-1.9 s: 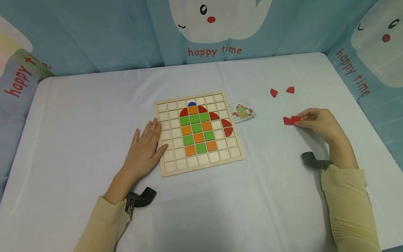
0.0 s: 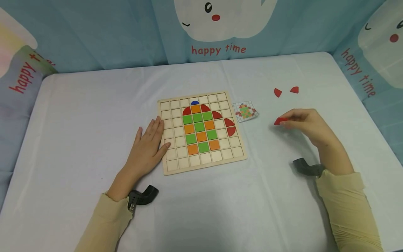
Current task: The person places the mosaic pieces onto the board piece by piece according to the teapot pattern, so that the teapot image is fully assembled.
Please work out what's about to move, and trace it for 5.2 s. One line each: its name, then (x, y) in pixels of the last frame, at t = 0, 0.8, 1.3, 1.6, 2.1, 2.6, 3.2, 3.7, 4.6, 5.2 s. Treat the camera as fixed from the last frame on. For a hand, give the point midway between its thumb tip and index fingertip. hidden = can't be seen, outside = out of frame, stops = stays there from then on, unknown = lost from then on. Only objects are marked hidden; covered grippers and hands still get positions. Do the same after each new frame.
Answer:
red quarter-circle mosaic piece: (280, 121) (269, 126) (265, 129) (260, 132) (241, 138) (226, 142) stops
right hand: (279, 121) (267, 128) (261, 131) (256, 134) (237, 138) (224, 142) (222, 141) (223, 140) stops

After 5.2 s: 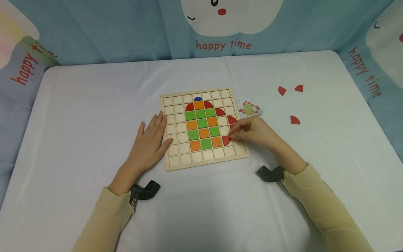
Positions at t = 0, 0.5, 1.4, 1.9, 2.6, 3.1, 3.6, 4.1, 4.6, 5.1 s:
right hand: (227, 136) (229, 138) (237, 132) (265, 113) (287, 107) (293, 102) (286, 88) (280, 88) (278, 91) (275, 90)

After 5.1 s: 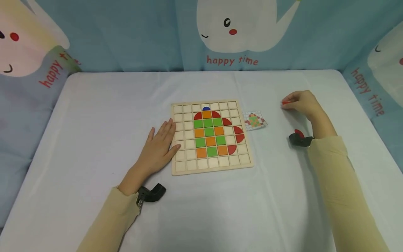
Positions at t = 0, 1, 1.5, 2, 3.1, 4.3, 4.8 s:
red quarter-circle mosaic piece: (285, 103) (267, 94) (245, 96) (229, 98) (204, 101) (178, 129) (179, 132)
right hand: (280, 103) (264, 91) (243, 93) (227, 95) (203, 99) (175, 126) (176, 129)

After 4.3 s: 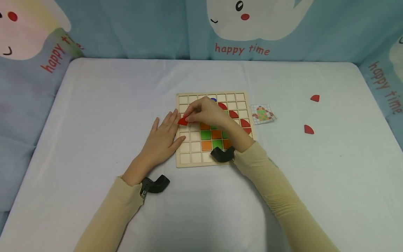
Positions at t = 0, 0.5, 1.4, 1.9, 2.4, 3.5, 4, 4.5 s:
right hand: (180, 118) (181, 121) (182, 124) (182, 124) (183, 125) (183, 123) (204, 117) (249, 108)

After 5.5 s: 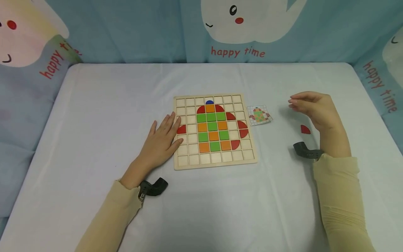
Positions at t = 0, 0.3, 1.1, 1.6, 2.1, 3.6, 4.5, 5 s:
red quarter-circle mosaic piece: (311, 98) (311, 98) (311, 98) (311, 98) (311, 99) (308, 93) (289, 93) (278, 97)
right hand: (290, 99) (306, 96) (321, 96) (315, 95) (310, 97) (308, 89) (288, 90) (277, 95)

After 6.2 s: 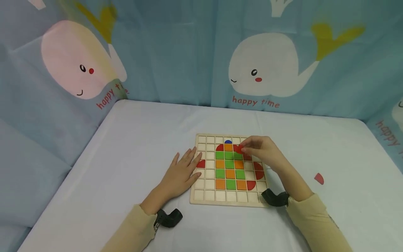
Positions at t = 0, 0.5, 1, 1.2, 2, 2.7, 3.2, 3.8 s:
red quarter-circle mosaic piece: (238, 149) (223, 155) (215, 157) (214, 159) (211, 162) stops
right hand: (238, 149) (220, 155) (212, 157) (210, 158) (207, 161) (210, 161) (231, 158) (263, 161)

